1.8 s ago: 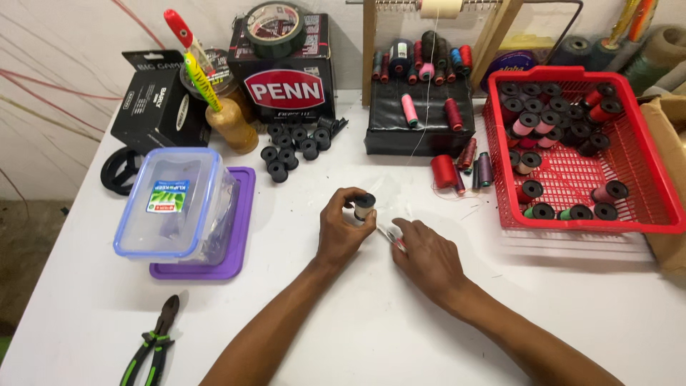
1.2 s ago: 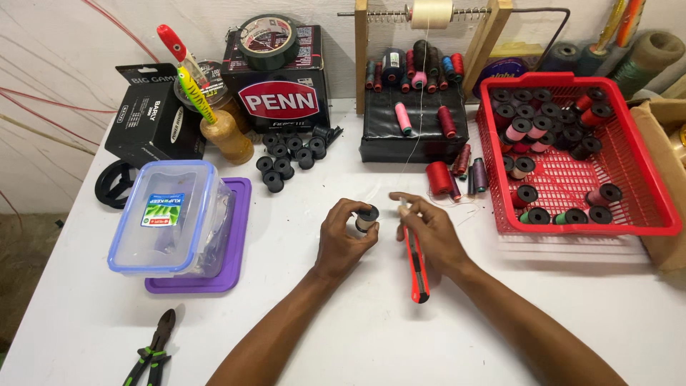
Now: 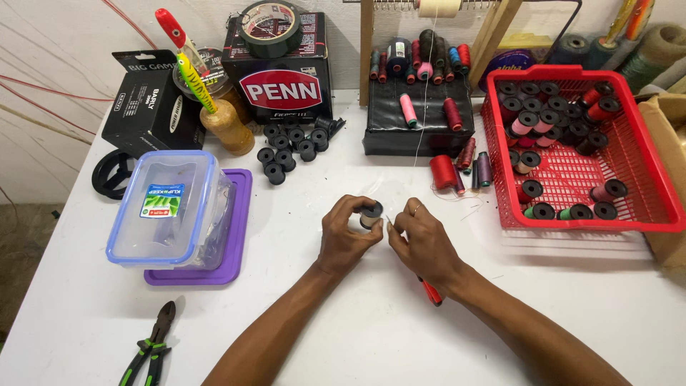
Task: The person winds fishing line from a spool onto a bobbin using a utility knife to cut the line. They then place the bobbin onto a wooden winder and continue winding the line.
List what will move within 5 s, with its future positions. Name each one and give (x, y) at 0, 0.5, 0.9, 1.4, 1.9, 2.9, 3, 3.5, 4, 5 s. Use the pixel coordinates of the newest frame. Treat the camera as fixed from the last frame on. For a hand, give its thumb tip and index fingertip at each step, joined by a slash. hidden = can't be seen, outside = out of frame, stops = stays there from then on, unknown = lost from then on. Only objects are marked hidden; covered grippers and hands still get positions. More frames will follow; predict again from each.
black bobbin with cream thread: (370, 214) (370, 206) (377, 215) (398, 241) (597, 111) (599, 126) (611, 125) stops
black bobbin with cream thread: (527, 163) (527, 163) (527, 163) (527, 163) (527, 163) (527, 163) (527, 163) (541, 157) (608, 92) (585, 103)
left hand: (381, 220)/(374, 204) (381, 217)/(365, 190) (390, 226)/(380, 196) (402, 245)/(395, 225) (411, 241)/(403, 215) (412, 237)/(413, 236) stops
right hand: (394, 225)/(400, 235) (388, 231)/(404, 236) (393, 235)/(413, 226) (401, 249)/(406, 228) (599, 114)/(620, 107) (592, 128)/(603, 118) (557, 156)/(555, 147) (537, 163)/(540, 151) (609, 96)/(619, 83) (667, 73)/(670, 76)

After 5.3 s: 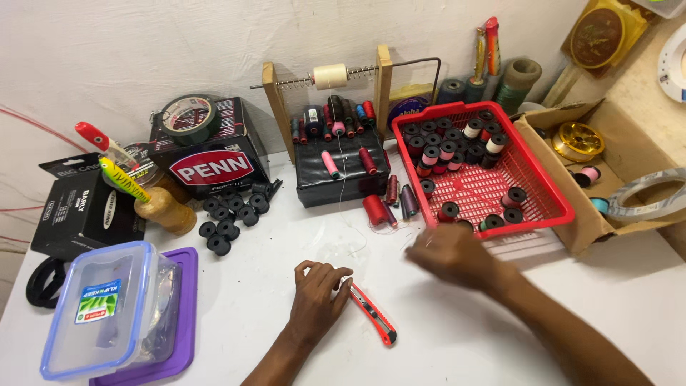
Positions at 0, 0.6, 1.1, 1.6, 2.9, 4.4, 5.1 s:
left hand: (348, 277)/(350, 275) (336, 282)/(343, 283) (334, 277)/(337, 272) (307, 247)/(315, 253) (244, 149)/(261, 155) (349, 204)/(336, 179) (354, 190)/(346, 170)
right hand: (407, 253)/(413, 255) (394, 297)/(376, 263) (426, 114)/(426, 119) (449, 121)/(447, 123) (390, 161)/(390, 154) (393, 159)/(386, 150) (370, 172)/(371, 157)

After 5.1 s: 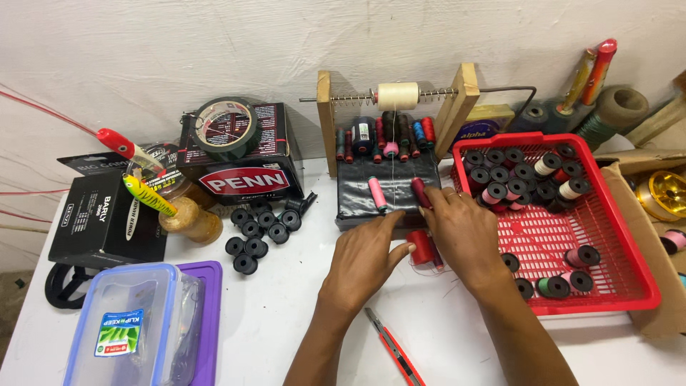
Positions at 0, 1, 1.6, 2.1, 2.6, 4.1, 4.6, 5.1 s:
maroon thread spool: (421, 193) (415, 194) (410, 196) (407, 225) (324, 193) (402, 186) stops
left hand: (409, 245)/(401, 214) (359, 203)/(357, 187) (375, 220)/(367, 197) (410, 238)/(411, 218) (338, 189)/(335, 183) (359, 193)/(358, 189) (328, 211)/(338, 210) (330, 209)/(337, 205)
right hand: (425, 213)/(428, 195) (428, 211)/(428, 198) (419, 215)/(421, 201) (418, 232)/(412, 214) (446, 190)/(440, 177) (410, 197)/(424, 189) (345, 157)/(345, 160) (347, 153)/(349, 156)

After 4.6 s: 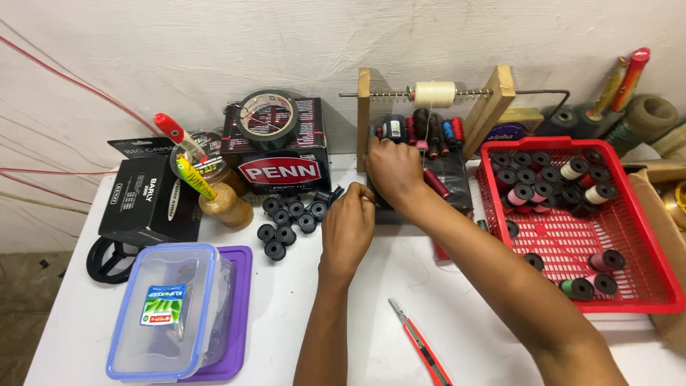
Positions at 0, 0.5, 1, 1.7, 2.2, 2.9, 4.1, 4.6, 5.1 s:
slim grey thread spool: (373, 138) (373, 138) (372, 138) (372, 208) (370, 201) stops
large red thread spool: (441, 250) (441, 250) (441, 250) (441, 237) (441, 223) (450, 119) stops
greyish purple thread spool: (483, 239) (483, 239) (483, 239) (483, 239) hidden hidden (463, 172) (423, 123) (422, 122)
left hand: (362, 202)/(370, 202) (364, 200)/(370, 197) (366, 186)/(369, 182) (365, 179)/(371, 173) (370, 183)/(375, 179) (377, 186)/(380, 182) (383, 192)/(383, 187) stops
right hand: (376, 152)/(376, 155) (376, 149)/(379, 152) (378, 151)/(387, 152) (442, 252)/(439, 239) (442, 247)/(447, 228) (451, 131)/(453, 120) (465, 194)/(461, 161) (430, 143)/(444, 136) (443, 144)/(441, 134)

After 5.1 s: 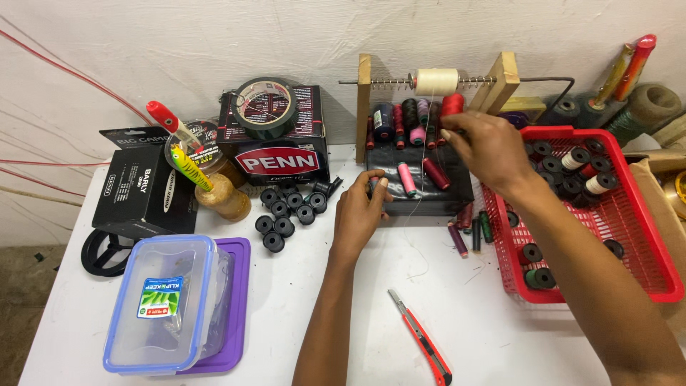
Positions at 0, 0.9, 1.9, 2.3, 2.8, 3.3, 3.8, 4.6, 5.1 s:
slim grey thread spool: (374, 188) (398, 249) (399, 262) stops
large cream thread spool: (436, 81) (436, 81) (436, 83) (434, 82) (432, 81) (437, 82) (425, 80) (406, 156) (434, 189)
bent metal winder rod: (527, 79) (527, 79) (527, 79) (546, 79) (555, 79) (561, 80) (567, 85) (566, 89) (575, 87)
left hand: (384, 182)/(384, 176) (409, 261)/(404, 245) (422, 93)/(425, 71) (413, 78)/(421, 70) (418, 94)/(417, 73) (417, 92)/(421, 75) (404, 91)/(406, 78) (400, 179)/(390, 154) (431, 213)/(422, 175)
right hand: (445, 134)/(443, 123) (503, 169)/(501, 160) (568, 89)/(561, 85) (596, 87)/(593, 76) (615, 52)/(606, 63) (664, 42)/(643, 55) (668, 52)/(651, 61) (679, 59)/outside (428, 218)/(423, 173)

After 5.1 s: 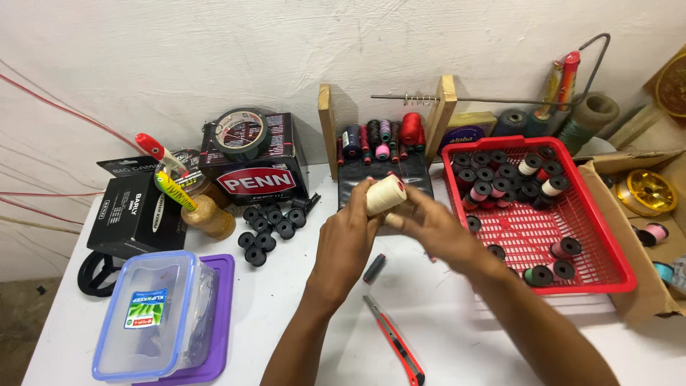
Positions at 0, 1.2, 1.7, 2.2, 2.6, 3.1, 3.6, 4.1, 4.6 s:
slim grey thread spool: (374, 268) (374, 268) (374, 268) (374, 268) (374, 268) (374, 268) (374, 268) (374, 270) (387, 240)
large cream thread spool: (385, 195) (400, 268) (381, 247) (379, 267) (371, 248) (345, 125) stops
left hand: (383, 216)/(373, 183) (388, 283)/(384, 270) (377, 261)/(359, 257) (375, 285)/(369, 273) (363, 261)/(364, 248) (332, 203)/(330, 183) (335, 210)/(337, 194) (346, 232)/(356, 206) (374, 248)/(375, 232)
right hand: (382, 222)/(378, 182) (417, 270)/(409, 274) (385, 281)/(383, 276) (400, 265)/(389, 262) (376, 269)/(371, 224) (345, 141)/(349, 118) (356, 164)/(346, 138) (390, 274)/(376, 265) (393, 247)/(390, 233)

